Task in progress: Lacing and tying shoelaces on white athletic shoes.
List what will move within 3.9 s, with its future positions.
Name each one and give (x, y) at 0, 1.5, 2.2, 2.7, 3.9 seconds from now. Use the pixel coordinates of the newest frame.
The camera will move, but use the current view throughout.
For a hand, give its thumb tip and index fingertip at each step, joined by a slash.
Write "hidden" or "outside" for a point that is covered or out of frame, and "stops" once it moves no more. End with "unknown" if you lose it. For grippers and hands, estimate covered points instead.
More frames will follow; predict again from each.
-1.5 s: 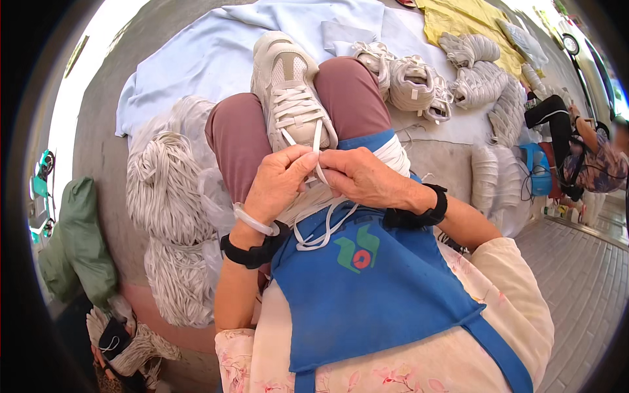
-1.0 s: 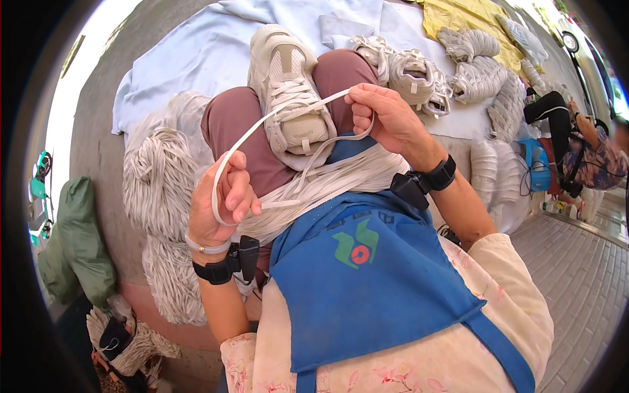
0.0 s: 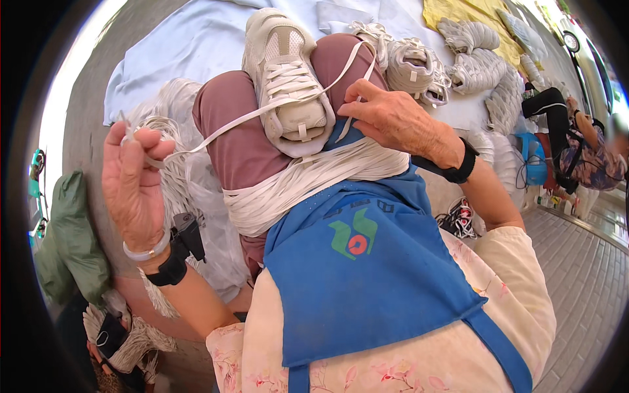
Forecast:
left hand: (126, 159)/(128, 135) (256, 115)/(254, 117) (272, 124)/(256, 108) (249, 128)/(250, 104) (306, 115)/(300, 109)
right hand: (356, 120)/(348, 116) (335, 93)/(333, 89) (334, 97)/(334, 97) (324, 100)/(325, 98) (324, 112)/(323, 104)

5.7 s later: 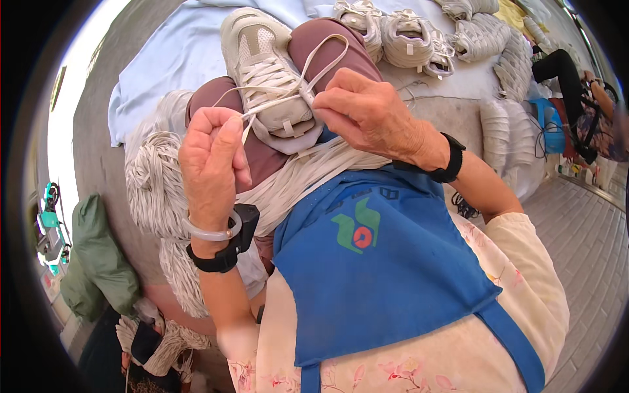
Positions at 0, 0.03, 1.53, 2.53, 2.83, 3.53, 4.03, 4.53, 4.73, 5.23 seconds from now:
white flat shoelace: (277, 94) (278, 94) (268, 99) (276, 96) (275, 96) (274, 96) (274, 100) (269, 94) (272, 97) (264, 89)
left hand: (238, 117)/(241, 121) (230, 122)/(236, 125) (245, 139)/(234, 147) (243, 125)/(244, 118) (243, 124)/(245, 118) (249, 129)/(247, 121) (256, 130)/(246, 124) (246, 124)/(245, 114) (254, 128)/(258, 112) (265, 108)/(260, 108)
right hand: (325, 118)/(320, 104) (320, 126)/(311, 112) (336, 100)/(339, 96) (337, 97)/(340, 94) (334, 98)/(338, 96) (330, 95)/(329, 90) (322, 114)/(327, 96) (326, 94)/(317, 85) (320, 106)/(317, 98) (301, 112)/(301, 102)

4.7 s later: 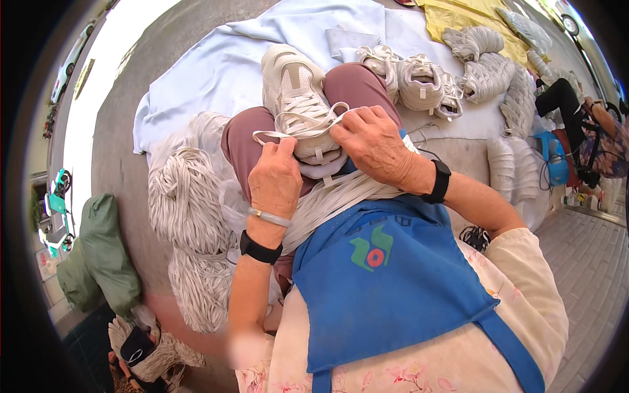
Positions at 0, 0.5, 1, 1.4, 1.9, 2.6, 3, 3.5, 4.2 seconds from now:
white laced shoe upper: (303, 110) (299, 105) (301, 111) (291, 103) (291, 104) hidden hidden (298, 109) (296, 123)
white flat shoelace: (309, 128) (304, 120) (288, 117) stops
white shoe upper with beige trim: hidden hidden hidden hidden hidden (293, 102) (295, 103) (391, 96) (383, 115)
stack of white shoe uppers: hidden hidden (201, 133) (201, 133) (201, 133) (239, 137) (231, 133) (226, 122) (207, 129)
left hand: (287, 154)/(292, 141) (300, 137)/(296, 136) (270, 95)/(264, 97) (333, 178)/(328, 168) (327, 168)/(324, 155) (253, 165)/(244, 154) (237, 151)/(227, 138) (213, 126)/(208, 115) (325, 188)/(328, 172)
right hand: (346, 141)/(344, 134) (330, 144)/(331, 136) (308, 88)/(311, 79) (328, 131)/(326, 110) (317, 115)/(318, 105) (324, 142)/(326, 113) (327, 111)/(325, 103) (417, 86)/(405, 92) (409, 125)/(397, 116)

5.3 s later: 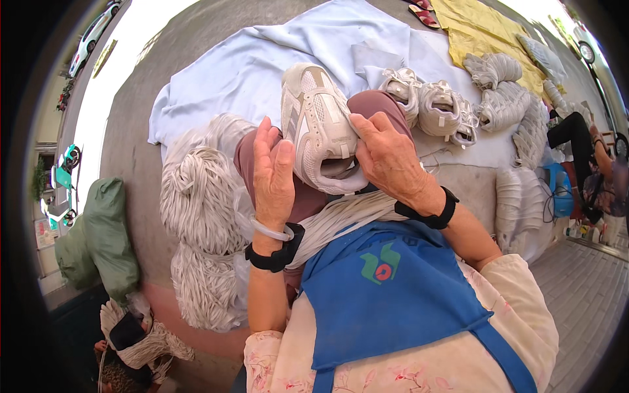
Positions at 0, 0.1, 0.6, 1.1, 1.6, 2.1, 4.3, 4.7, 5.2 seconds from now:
white shoe upper with beige trim: (320, 128) (314, 124) (316, 132) (320, 137) stops
left hand: (286, 141)/(275, 121) (304, 145)/(275, 117) (320, 164)/(305, 130) (317, 169)/(312, 131) (315, 178)/(317, 143) (311, 188)/(311, 150) (266, 212)/(262, 220) (266, 182)/(260, 186) (185, 209)/(186, 192)
right hand: (363, 143)/(357, 118) (354, 142)/(346, 119) (360, 148)/(345, 125) (354, 149)/(347, 128) (384, 190)/(387, 184) (372, 210)/(375, 205) (407, 154)/(400, 145) (348, 209)/(341, 206) (407, 138)/(407, 134)

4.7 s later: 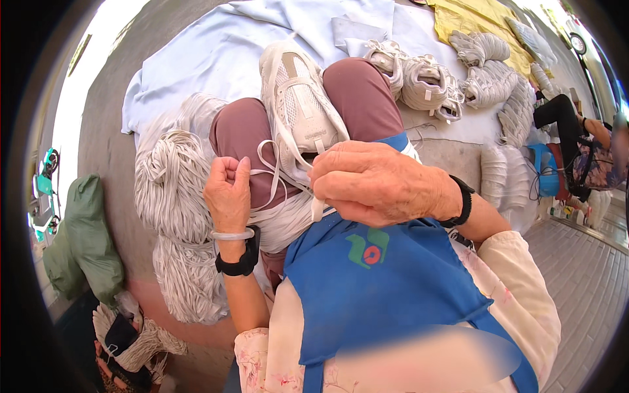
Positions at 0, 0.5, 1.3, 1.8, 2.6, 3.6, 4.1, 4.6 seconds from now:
white shoe upper with beige trim: (300, 110) (300, 110) (300, 110) (301, 100) (299, 99) (294, 95) (294, 95) (304, 109)
white flat shoelace: (275, 172) (269, 162) (269, 161) (245, 171) (248, 183) (292, 165) (273, 158) (283, 171)
left hand: (243, 160)/(237, 165) (156, 197)/(156, 178) (208, 159)/(213, 145) (315, 165)/(298, 114) (326, 158)/(303, 112) (281, 151)/(299, 148) (209, 124)/(218, 109) (293, 99)/(286, 110)
right hand: (335, 186)/(328, 183) (396, 110)/(396, 106) (372, 148)/(373, 139) (366, 159)/(373, 157) (356, 111)/(355, 110) (306, 187)/(313, 182) (325, 91)/(324, 90) (323, 84)/(325, 90)

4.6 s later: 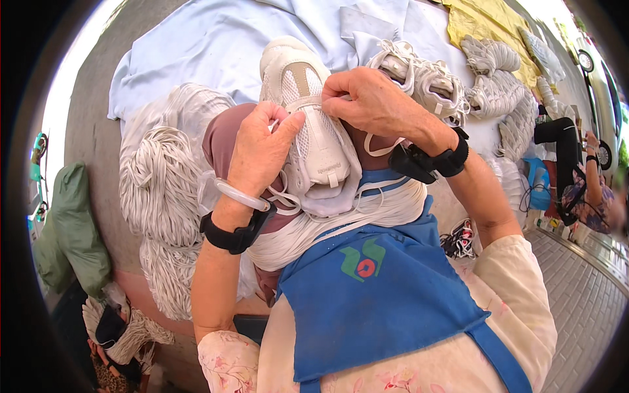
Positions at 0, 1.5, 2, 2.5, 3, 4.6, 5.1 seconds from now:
white flat shoelace: (283, 196) (284, 195) (281, 194) (274, 185) (274, 194) (233, 140) (229, 157)
left hand: (298, 112)/(288, 123) (294, 108)/(289, 107) (294, 106)/(289, 102) (254, 105)/(259, 112) (250, 118)/(256, 103) unknown
right hand: (335, 100)/(335, 104) (331, 94)/(328, 84) (335, 94)/(336, 89) (300, 113)/(297, 105) (291, 158)/(293, 159) (359, 118)/(350, 121) (353, 116)/(344, 120)

